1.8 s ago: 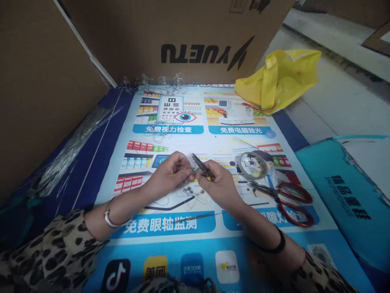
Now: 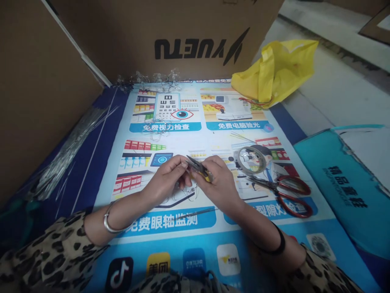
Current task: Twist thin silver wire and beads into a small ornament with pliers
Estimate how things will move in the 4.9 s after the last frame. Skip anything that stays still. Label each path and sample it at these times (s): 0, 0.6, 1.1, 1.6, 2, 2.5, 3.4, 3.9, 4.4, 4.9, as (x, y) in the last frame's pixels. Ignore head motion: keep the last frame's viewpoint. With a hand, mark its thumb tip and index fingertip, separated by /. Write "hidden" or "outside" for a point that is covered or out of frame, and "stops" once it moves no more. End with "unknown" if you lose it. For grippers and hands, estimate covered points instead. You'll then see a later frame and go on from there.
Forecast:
left hand: (190, 163)/(192, 170) (186, 162)/(189, 165) (188, 166)/(186, 167) (189, 168)/(185, 168) (189, 167)/(185, 168) stops
right hand: (197, 172)/(198, 172) (199, 171)/(198, 172) (211, 174)/(208, 166) (214, 173)/(205, 166) (214, 172)/(207, 165) (214, 172)/(209, 165) (213, 173)/(208, 165) (213, 173)/(208, 167) stops

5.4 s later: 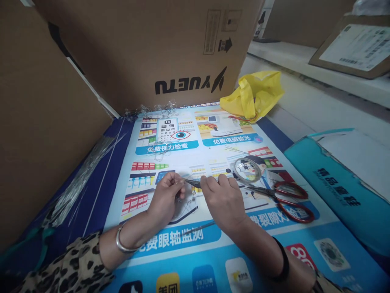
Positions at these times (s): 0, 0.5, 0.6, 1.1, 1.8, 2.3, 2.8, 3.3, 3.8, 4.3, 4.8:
yellow-handled needle-nose pliers: (202, 185) (204, 187) (204, 187) (205, 188) (211, 186) (215, 185) (212, 187) (208, 189) (207, 188) (205, 189) (214, 179)
silver wire and bead ornament: (186, 190) (188, 193) (188, 193) (189, 194) (193, 191) (199, 197) (198, 200) (195, 203) (196, 202) (195, 203) (183, 182)
left hand: (187, 180)/(181, 182) (187, 181)/(184, 182) (188, 182)/(184, 182) (188, 181)/(183, 183) (190, 180)/(186, 182) (194, 189)/(192, 188) (191, 185)/(193, 191) (191, 187)/(193, 194) (193, 184)/(193, 191) (192, 187)/(194, 194) (178, 170)/(180, 164)
right hand: (207, 183)/(203, 180) (210, 185)/(206, 179) (211, 185)/(207, 180) (210, 187)/(206, 183) (203, 187)/(205, 190) (206, 185)/(211, 194) (204, 187)/(211, 195) (199, 192)/(205, 197) (197, 190)/(200, 195) (196, 191)/(202, 198) (208, 179)/(207, 178)

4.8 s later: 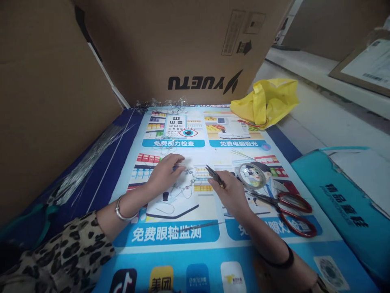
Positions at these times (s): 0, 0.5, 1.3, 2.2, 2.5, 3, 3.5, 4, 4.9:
yellow-handled needle-nose pliers: (218, 180) (202, 190) (199, 197) (189, 160) (183, 161) (196, 160) (197, 164) (199, 164) (202, 165)
left hand: (183, 167)/(185, 161) (180, 183)/(189, 170) (181, 183)/(188, 164) (180, 183)/(186, 182) (181, 186)/(188, 187) (184, 186)/(188, 180) (185, 187)/(187, 182) (177, 182)/(182, 184) (176, 181)/(177, 179)
right hand: (212, 179)/(210, 178) (199, 192)/(195, 183) (201, 196)/(194, 193) (186, 163)/(181, 163) (181, 165)/(182, 167) (191, 164)/(198, 167) (192, 168)/(197, 169) (194, 167)/(200, 168) (196, 168)/(201, 170)

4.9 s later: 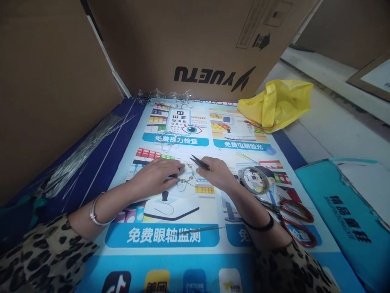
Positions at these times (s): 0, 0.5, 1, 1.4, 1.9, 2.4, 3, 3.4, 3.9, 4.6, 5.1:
yellow-handled needle-nose pliers: (205, 166) (204, 170) (202, 172) (201, 172) (203, 172) (203, 173) (201, 177) (201, 177) (202, 177) (207, 169) (210, 169)
silver wire and bead ornament: (188, 176) (186, 176) (186, 175) (185, 175) (186, 175) (185, 175) (185, 175) (185, 176) (182, 177) (182, 175) (179, 176)
left hand: (178, 180)/(179, 178) (172, 175)/(176, 174) (172, 176)/(174, 178) (171, 176)/(174, 178) (171, 177)/(174, 177) (170, 177)/(174, 177) (181, 195)/(189, 189) (179, 196)/(187, 191) (167, 179)/(170, 180) (164, 165)/(165, 164) (161, 167)/(166, 166)
right hand: (199, 168)/(205, 171) (196, 175)/(203, 175) (200, 176)/(202, 173) (200, 174)/(201, 175) (201, 173)/(201, 175) (203, 175)/(201, 176) (197, 179)/(199, 180) (197, 179)/(201, 181) (197, 179)/(199, 179) (202, 169)/(203, 160) (183, 162)/(181, 162)

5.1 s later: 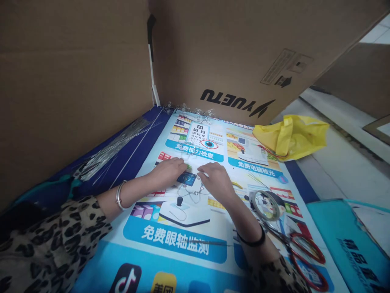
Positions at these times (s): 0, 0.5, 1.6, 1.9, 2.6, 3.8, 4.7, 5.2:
left hand: (179, 173)/(183, 173) (181, 174)/(184, 174) (190, 170)/(189, 173) (191, 168)/(191, 170) (193, 167)/(193, 168) (177, 176)/(186, 175) (181, 185)/(187, 176) (181, 185)/(189, 174)
right hand: (201, 173)/(198, 173) (197, 175)/(194, 176) (200, 171)/(197, 173) (200, 172)/(197, 174) (199, 171)/(197, 172) (204, 177)/(202, 171) (208, 182)/(198, 168) (207, 182)/(199, 168)

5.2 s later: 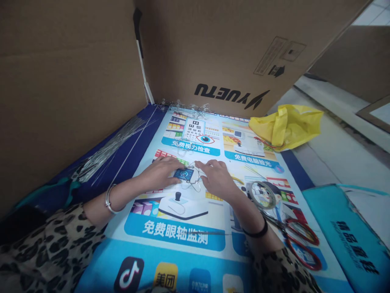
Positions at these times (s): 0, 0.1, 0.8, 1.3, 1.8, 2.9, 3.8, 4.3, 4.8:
silver wire and bead ornament: (193, 177) (193, 177) (193, 176) (191, 177) (203, 172) (200, 176) (201, 177) (194, 178) (194, 178)
left hand: (178, 181)/(185, 170) (178, 181)/(185, 170) (180, 171)/(186, 168) (178, 171)/(184, 168) (196, 193)/(205, 174) (199, 203)/(210, 183) (197, 196)/(204, 181) (187, 190)/(187, 188) (166, 212)/(167, 209)
right hand: (203, 176)/(196, 163) (203, 176)/(196, 163) (203, 177)/(197, 165) (203, 178)/(196, 167) (216, 172)/(208, 164) (201, 197)/(201, 179) (208, 192)/(204, 177) (229, 236)/(224, 237) (217, 231)/(211, 235)

